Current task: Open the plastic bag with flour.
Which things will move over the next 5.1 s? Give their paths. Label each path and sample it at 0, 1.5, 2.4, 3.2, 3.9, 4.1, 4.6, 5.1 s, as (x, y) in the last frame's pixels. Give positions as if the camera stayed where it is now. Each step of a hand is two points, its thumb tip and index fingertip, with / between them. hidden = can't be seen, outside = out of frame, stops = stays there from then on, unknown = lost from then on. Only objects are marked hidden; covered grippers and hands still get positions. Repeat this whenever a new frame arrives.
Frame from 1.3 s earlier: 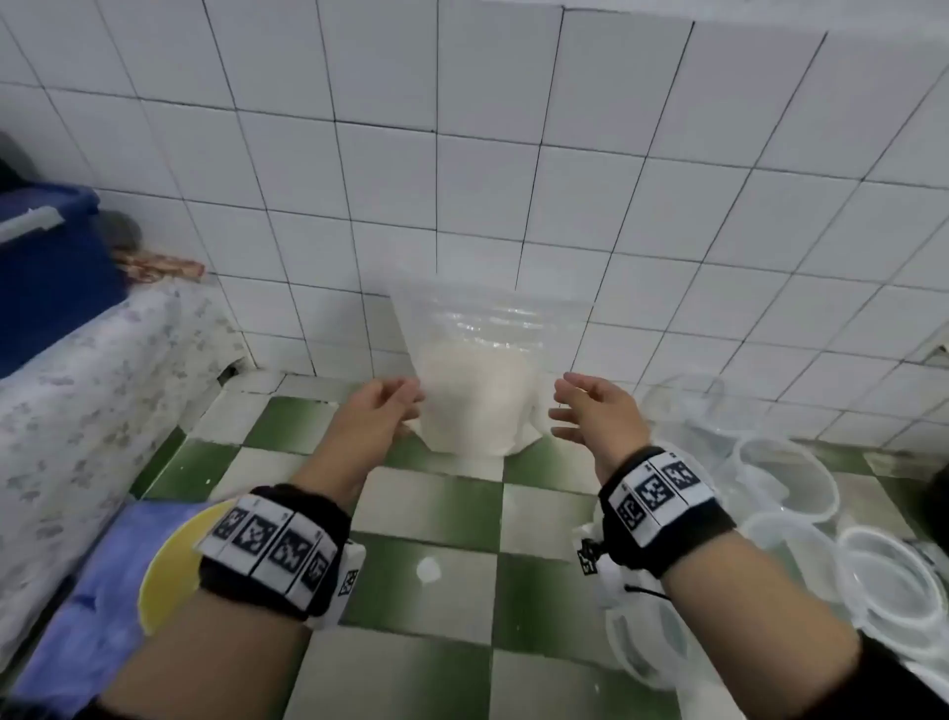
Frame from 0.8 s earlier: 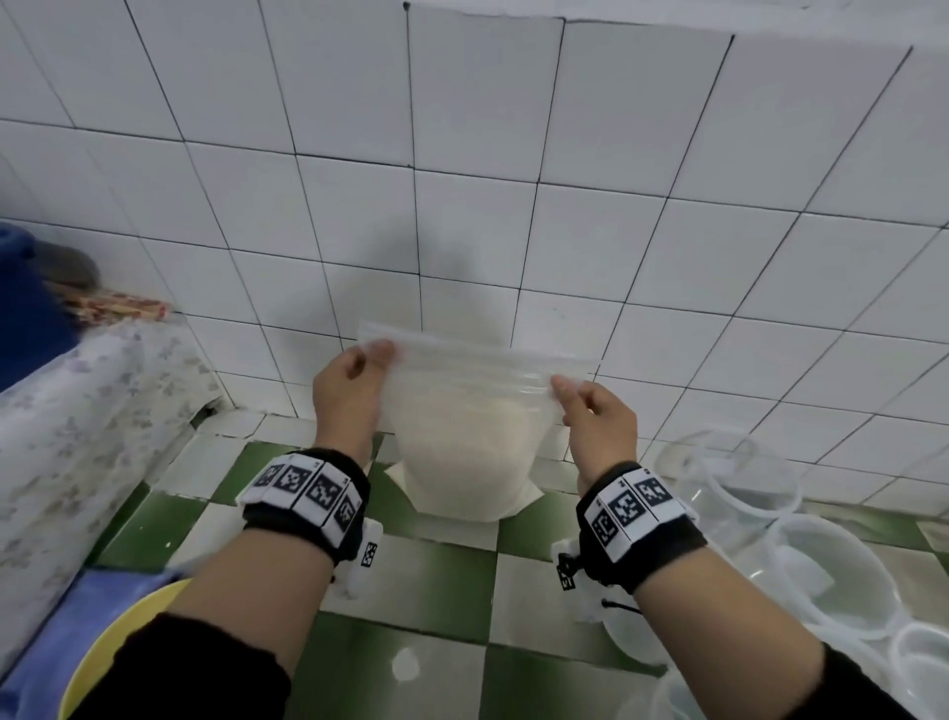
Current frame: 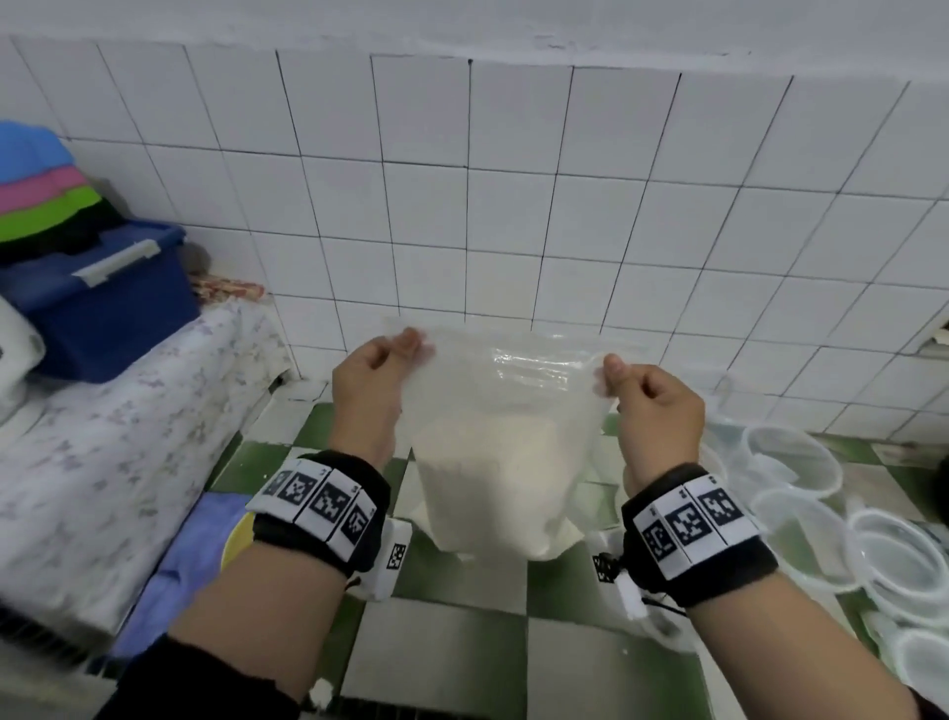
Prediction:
clear plastic bag of flour: (497, 453) (495, 532) (496, 516) (493, 529) (488, 540) stops
left hand: (416, 331)/(418, 345) (476, 419)/(469, 415) (454, 423)/(459, 419) (428, 438)/(457, 424) (404, 453)/(407, 440) (404, 420)/(421, 432) (416, 430)/(420, 446) (419, 414)/(431, 461)
right hand: (614, 359)/(602, 382) (520, 418)/(540, 441) (538, 371)/(552, 384) (599, 485)/(556, 436) (599, 496)/(593, 467) (604, 464)/(591, 444) (585, 447)/(565, 453) (599, 410)/(580, 464)

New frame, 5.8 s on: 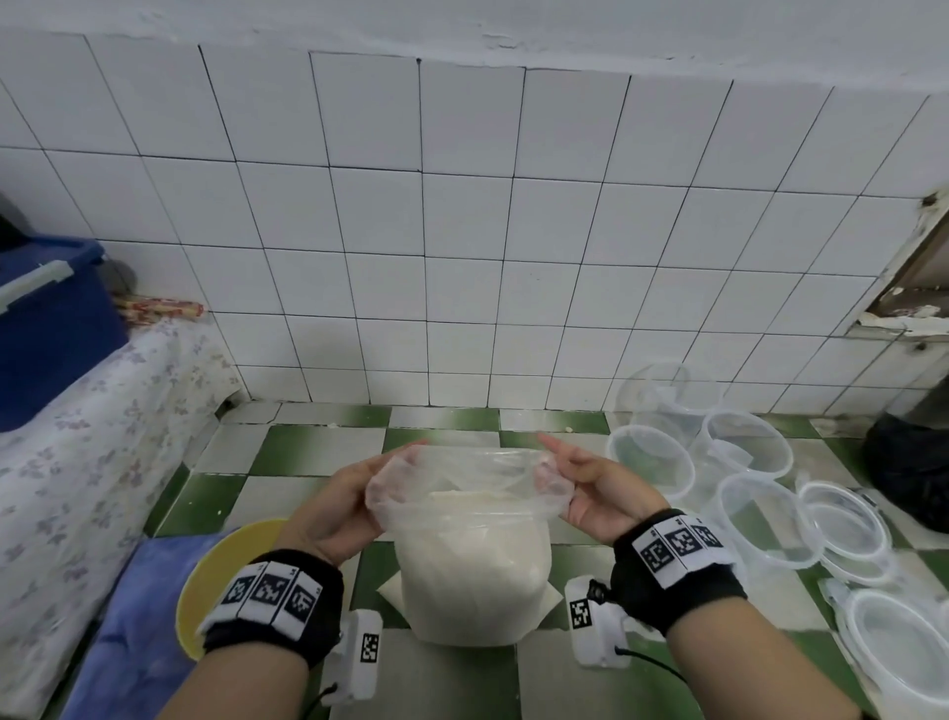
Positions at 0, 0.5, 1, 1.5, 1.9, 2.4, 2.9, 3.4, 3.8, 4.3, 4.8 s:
left hand: (401, 469)/(431, 454) (410, 457)/(429, 486) (412, 491)/(432, 467) (395, 478)/(389, 484) (395, 494)/(404, 478) (376, 502)/(389, 474) (386, 484)/(417, 505) (384, 490)/(388, 512) (378, 492)/(408, 502) (389, 513)/(405, 525) (386, 510)/(378, 495)
right hand: (553, 472)/(532, 444) (564, 428)/(543, 475) (545, 500)/(523, 479) (561, 479)/(562, 470) (565, 512)/(542, 487) (562, 525)/(563, 488) (561, 500)/(548, 503) (573, 538)/(575, 497) (562, 537)/(546, 494) (571, 498)/(550, 487) (578, 468)/(569, 483)

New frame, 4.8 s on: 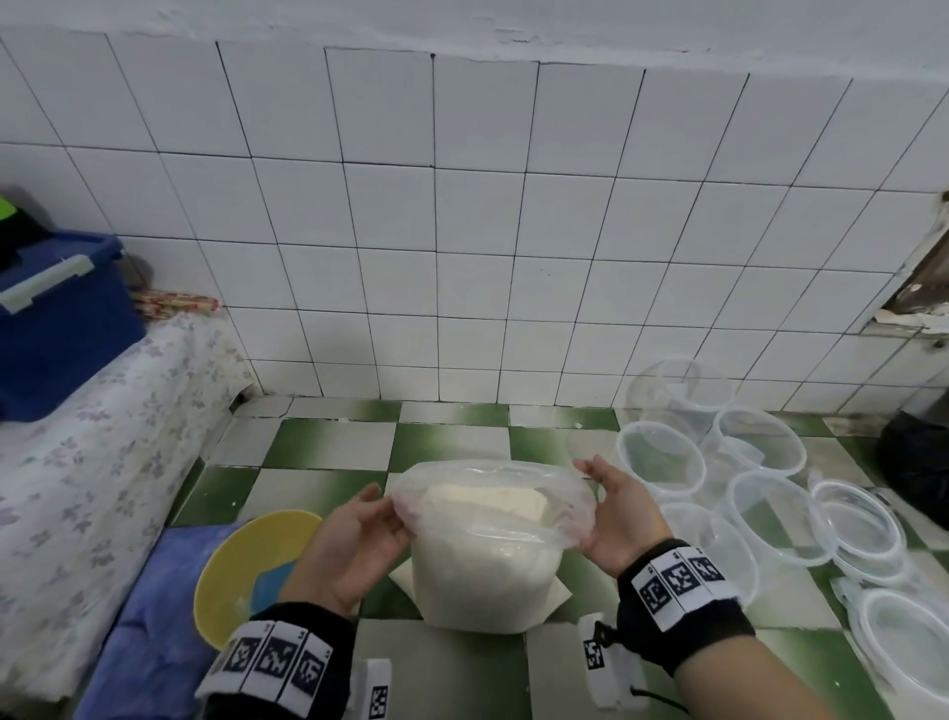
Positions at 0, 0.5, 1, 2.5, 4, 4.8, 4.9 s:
left hand: (399, 502)/(391, 487) (391, 463)/(423, 479) (403, 468)/(434, 479) (409, 505)/(394, 505) (395, 512)/(406, 520) (412, 483)/(430, 482) (416, 490)/(435, 490)
right hand: (589, 463)/(580, 477) (569, 474)/(543, 476) (561, 506)/(553, 471) (555, 500)/(565, 486) (578, 568)/(584, 525) (558, 497)/(548, 483) (555, 499)/(545, 482)

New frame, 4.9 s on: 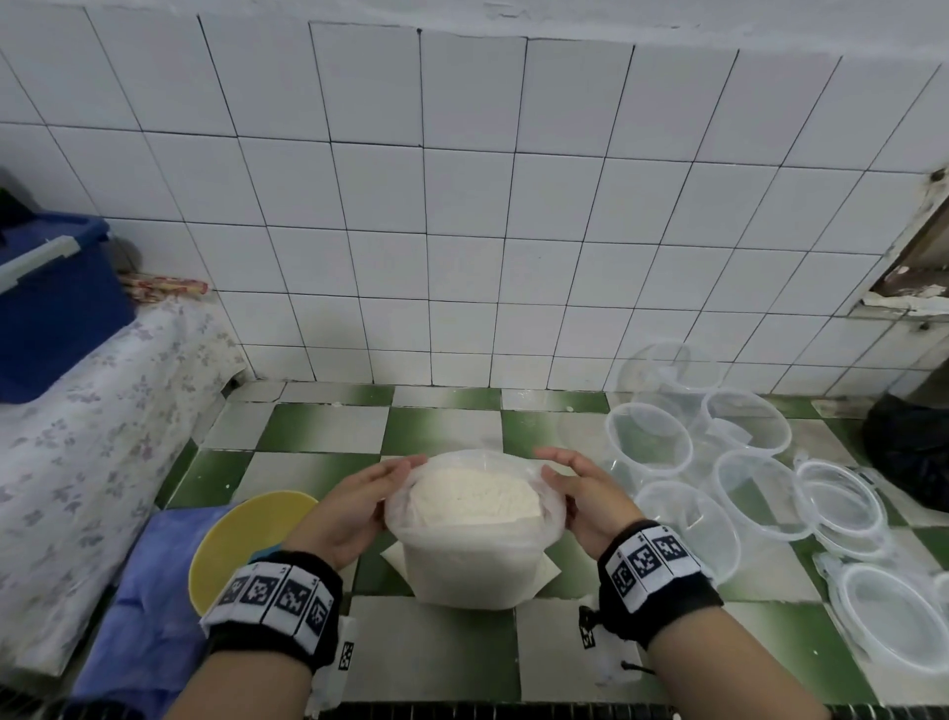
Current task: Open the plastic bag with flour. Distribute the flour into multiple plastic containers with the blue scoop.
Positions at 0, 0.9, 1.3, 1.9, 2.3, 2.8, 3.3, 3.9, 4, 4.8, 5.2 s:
clear plastic bag of flour: (473, 528) (470, 527) (471, 523) (455, 452) (458, 446) stops
clear round plastic container: (687, 531) (687, 531) (687, 531) (687, 531) (687, 531) (687, 531) (670, 542) (469, 566) (452, 555) (448, 538) (448, 538)
yellow plastic bowl: (252, 552) (252, 552) (252, 552) (252, 552) (252, 552) (252, 552) (252, 552) (252, 552) (252, 552) (268, 555) (287, 535)
blue plastic scoop: (265, 557) (265, 557) (265, 557) (265, 557) (265, 557) (265, 557) (265, 557) (265, 557) (265, 557) (265, 557) (284, 545)
left hand: (406, 470)/(426, 469) (380, 467)/(413, 457) (382, 477)/(428, 472) (379, 406)/(422, 416) (383, 403)/(407, 418) (454, 504)/(449, 481) (558, 563)/(550, 558) (419, 573)/(424, 547) (405, 565)/(403, 538) (211, 592)/(206, 586) (260, 588)/(253, 551)
right hand: (543, 477)/(534, 461) (560, 464)/(549, 452) (554, 469)/(521, 475) (524, 406)/(490, 436) (531, 415)/(509, 435) (618, 514)/(605, 505) (717, 556)/(715, 523) (515, 542)/(490, 510) (498, 532)/(476, 499) (260, 623)/(287, 571) (301, 577)/(295, 557)

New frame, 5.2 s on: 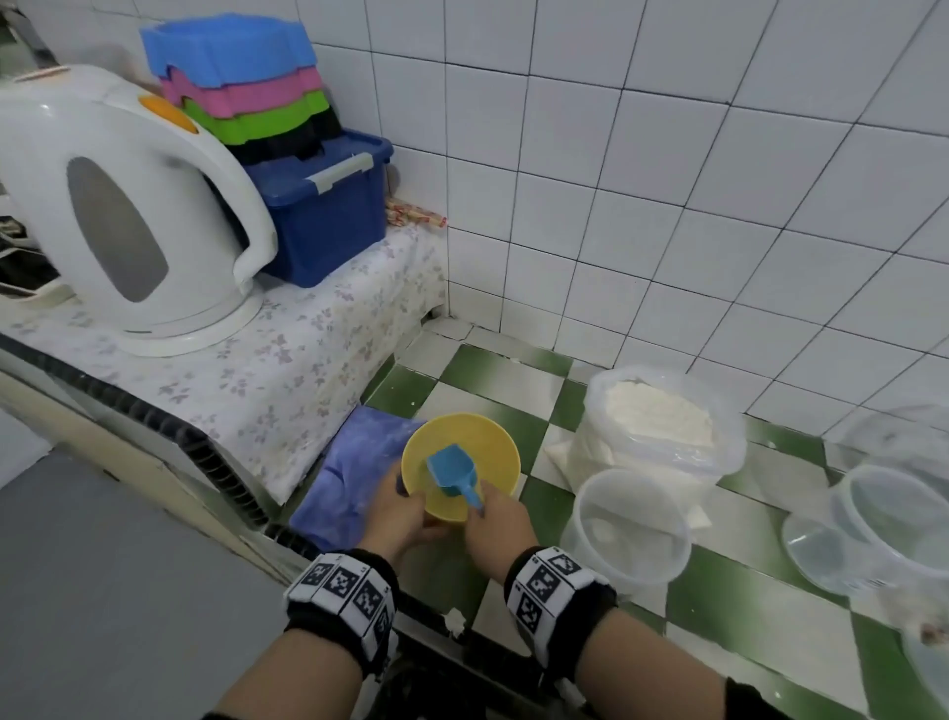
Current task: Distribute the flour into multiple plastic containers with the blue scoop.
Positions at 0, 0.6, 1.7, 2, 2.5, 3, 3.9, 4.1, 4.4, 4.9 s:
yellow plastic bowl: (461, 466) (516, 408) (528, 354) stops
blue plastic scoop: (455, 474) (615, 372) (656, 375) (667, 373) (714, 415) (670, 422) (684, 413) (672, 445) (638, 505) (627, 501)
left hand: (435, 504)/(436, 469) (490, 439)/(466, 405) (519, 385)/(485, 346) (529, 380)/(495, 359) (617, 487)/(589, 453) (671, 589)/(597, 471) (684, 596)/(595, 486) (660, 588)/(593, 488) stops
right hand: (476, 510)/(469, 489) (667, 411)/(636, 402) (726, 405)/(695, 385) (731, 396)/(709, 391) (789, 429)/(762, 408) (727, 433)/(712, 439) (763, 421)/(742, 424) (767, 450)/(747, 456) (718, 503)/(698, 506) (711, 513)/(681, 495)

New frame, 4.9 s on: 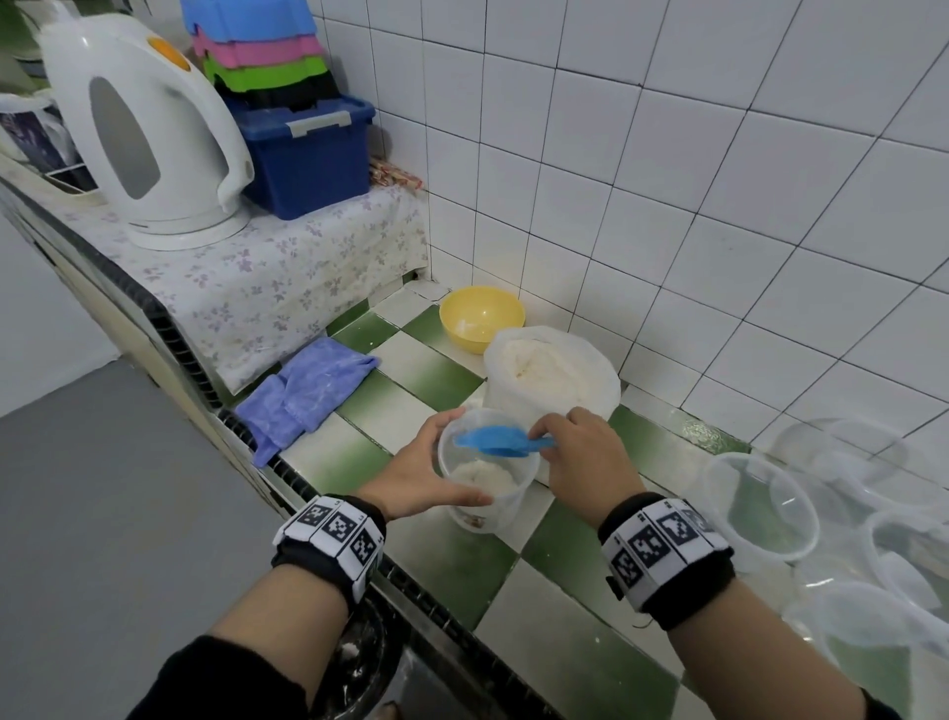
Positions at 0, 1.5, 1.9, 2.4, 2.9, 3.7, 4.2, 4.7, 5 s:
blue plastic scoop: (501, 441) (571, 380) (563, 376) (512, 440) (500, 438) (589, 376) (566, 387) (573, 378) (560, 382)
left hand: (488, 500)/(466, 418) (482, 499)/(465, 416) (487, 503)/(467, 417) (489, 504)/(467, 417) (445, 441)/(465, 420) stops
right hand: (548, 450)/(529, 431) (609, 387)/(599, 396) (616, 377)/(605, 384) (558, 438)/(546, 440) (551, 448)/(531, 428) (623, 382)/(622, 367) (599, 390)/(599, 405) (621, 380)/(614, 394) (617, 381)/(606, 395)

